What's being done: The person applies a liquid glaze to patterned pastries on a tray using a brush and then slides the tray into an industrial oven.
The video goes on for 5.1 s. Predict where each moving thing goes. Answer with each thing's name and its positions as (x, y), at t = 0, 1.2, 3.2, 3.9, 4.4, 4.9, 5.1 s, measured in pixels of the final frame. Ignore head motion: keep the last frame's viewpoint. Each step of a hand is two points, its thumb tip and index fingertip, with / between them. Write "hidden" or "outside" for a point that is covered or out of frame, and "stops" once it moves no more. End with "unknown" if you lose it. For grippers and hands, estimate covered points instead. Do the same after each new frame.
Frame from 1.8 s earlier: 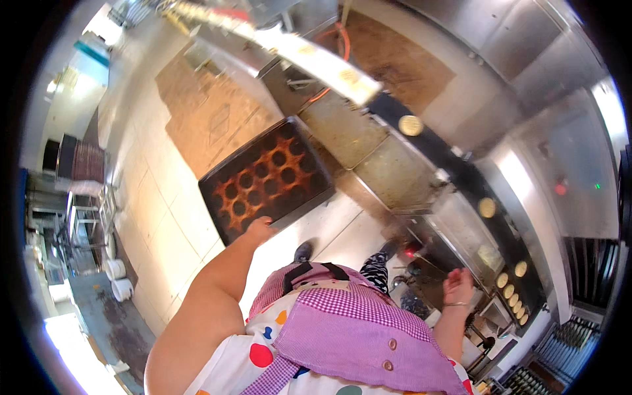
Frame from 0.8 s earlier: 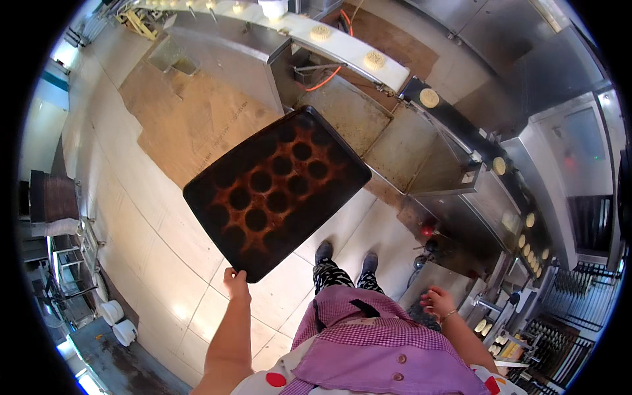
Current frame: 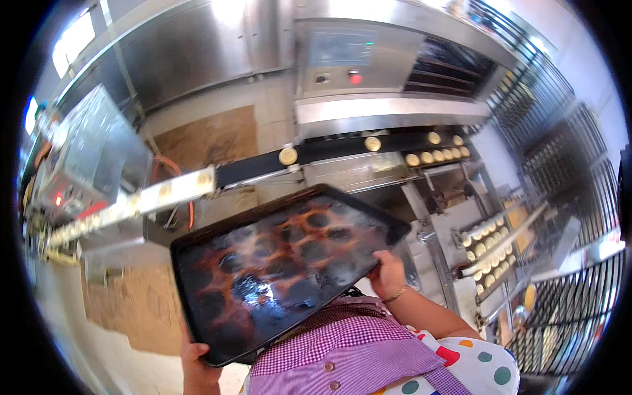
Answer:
empty black baking tray with round stains: (281, 269) (461, 55) hidden hidden hidden hidden hidden
left hand: (208, 352)/(195, 301) (415, 106)/(411, 88) (402, 372)/(402, 366) (431, 366)/(431, 362) (472, 356)/(472, 352) (475, 371)/(473, 368) (463, 382)/(460, 378)
right hand: (379, 252)/(372, 244) (448, 63)/(464, 73) outside outside outside outside outside

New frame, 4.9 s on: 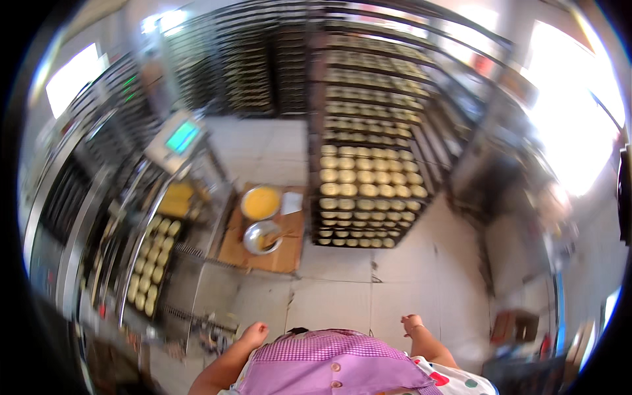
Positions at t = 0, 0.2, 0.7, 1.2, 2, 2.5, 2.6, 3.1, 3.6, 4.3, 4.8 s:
black tray of patterned pastries: (151, 265) (151, 265) (151, 265) (151, 265) (198, 290) (216, 294) stops
wooden pastry brush: (270, 239) (270, 239) (270, 239) (274, 239) (266, 227) (275, 224) (274, 222) stops
round patterned pastry: hidden (144, 309) (144, 309) (144, 309) (144, 309) (144, 309) (144, 309) (144, 309) (211, 342) (227, 351) (227, 351)
left hand: (267, 332)/(265, 330) (261, 356)/(258, 353) (246, 376)/(245, 376) (246, 330)/(242, 330) (229, 322)/(231, 326) (238, 335)/(236, 337) (211, 333)/(201, 332) (198, 336)/(186, 331) (232, 343)/(219, 337) (222, 327)/(207, 323) (216, 319)/(202, 313)
right hand: (398, 322)/(398, 320) (387, 312)/(383, 303) (306, 281)/(306, 280) (297, 237)/(296, 229) (276, 221)/(275, 219) (278, 230)/(277, 226) (275, 225)/(276, 222) (275, 221)/(279, 221) stops

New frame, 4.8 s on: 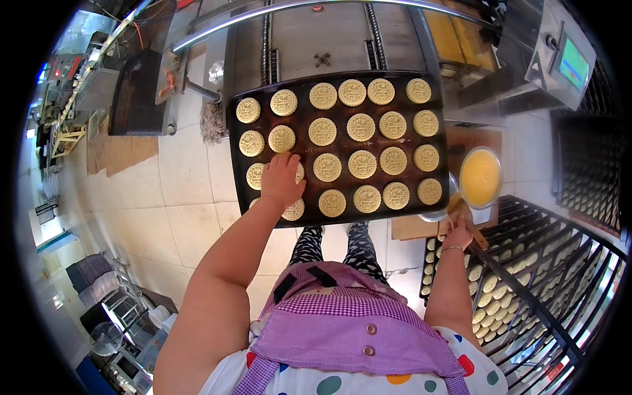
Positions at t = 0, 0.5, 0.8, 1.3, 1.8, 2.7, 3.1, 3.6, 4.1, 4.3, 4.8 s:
wooden pastry brush: (465, 219) (465, 216) (465, 217) (472, 218) (492, 222) (480, 206) (463, 177) (392, 97) (305, 103) (420, 101) (320, 142)
left hand: (302, 181)/(300, 157) (325, 111)/(334, 84) (325, 108)/(323, 83) (387, 102)/(375, 78) (391, 110)/(387, 83) (299, 225)/(293, 222) (305, 231)/(301, 230) (262, 257)/(264, 257) (256, 259)/(255, 257) (254, 267)/(253, 264) (260, 260)/(257, 254)
right hand: (462, 215)/(462, 215) (461, 214)/(460, 214) (464, 215)/(462, 215) (471, 217)/(471, 215) (486, 218)/(489, 213) (476, 206)/(483, 201) (453, 181)/(464, 166) (372, 104)/(382, 89) (300, 107)/(307, 93) (394, 97)/(402, 98) (313, 148)/(321, 133)

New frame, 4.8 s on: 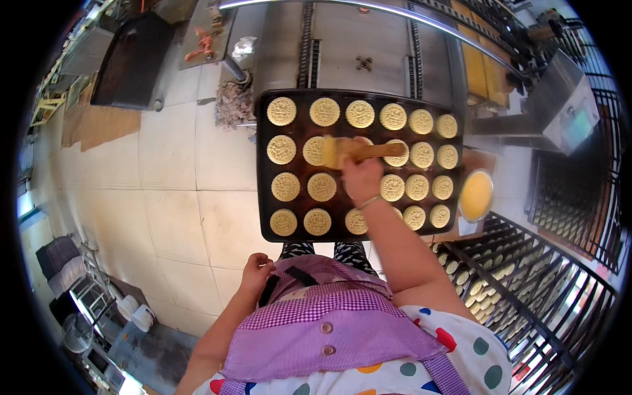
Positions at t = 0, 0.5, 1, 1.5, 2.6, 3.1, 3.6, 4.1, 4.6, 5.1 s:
wooden pastry brush: (359, 151) (401, 158) (453, 157) (488, 214) (410, 208) (433, 194) (441, 192) (352, 226) (397, 227) (373, 222)
left hand: (271, 264)/(266, 257) (285, 264)/(281, 257) (313, 268)/(307, 260) (337, 266)/(336, 273) (299, 272)/(296, 266) (271, 278)/(269, 272) (265, 276)/(262, 270) (272, 270)/(268, 264) (275, 267)/(271, 260) (270, 275)/(266, 269)
right hand: (352, 157)/(360, 142) (394, 161)/(402, 148) (447, 160)/(451, 149) (481, 212)/(485, 210) (401, 212)/(415, 194) (416, 195)/(424, 184) (426, 188)/(435, 181) (346, 231)/(355, 215) (394, 229)/(400, 218) (365, 229)/(367, 215)

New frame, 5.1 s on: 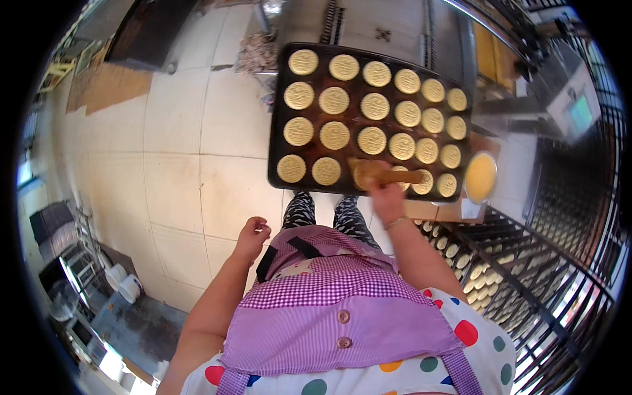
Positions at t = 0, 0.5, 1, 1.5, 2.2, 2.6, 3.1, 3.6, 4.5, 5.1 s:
wooden pastry brush: (382, 175) (282, 158) (291, 148) (337, 122) (448, 185) (481, 99) (434, 201) (461, 197) (455, 201) hidden
left hand: (268, 230)/(264, 224) (251, 244)/(247, 240) (262, 242)/(257, 237) (279, 236)/(273, 228) (319, 230)/(311, 220) (322, 230)/(315, 219) (295, 222)/(290, 210) (265, 222)/(260, 210) (257, 146)/(256, 149) (256, 133)/(261, 138)
right hand: (374, 181)/(377, 169) (286, 162)/(283, 152) (298, 145)/(300, 138) (349, 129)/(349, 125) (443, 182)/(437, 174) (473, 103)/(478, 104) (419, 199)/(424, 190) (447, 190)/(450, 190) (462, 207)/(452, 203) (466, 181)/(449, 182)

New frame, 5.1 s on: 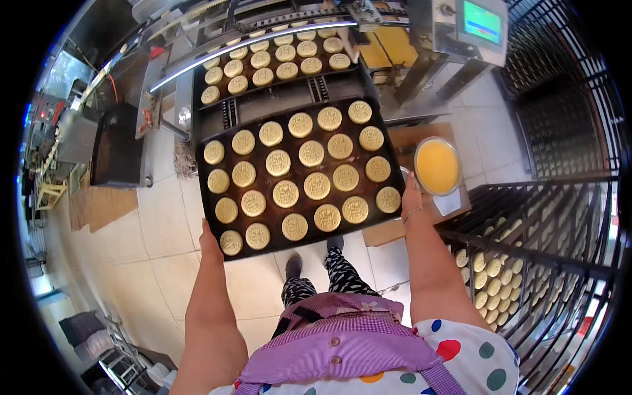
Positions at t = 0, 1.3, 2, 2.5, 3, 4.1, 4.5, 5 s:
black tray of patterned pastries: (298, 175) (466, 304) (505, 268) stops
left hand: (204, 220)/(215, 223) (468, 260)/(458, 259) (331, 279)/(330, 263) (264, 282)/(261, 273) (231, 269)/(231, 263) (240, 256)/(238, 250) stops
right hand: (414, 177)/(402, 188) (455, 381)/(445, 372) (472, 298)/(467, 288) (569, 287)/(581, 274) (590, 250)/(592, 241) (579, 248)/(586, 233) stops

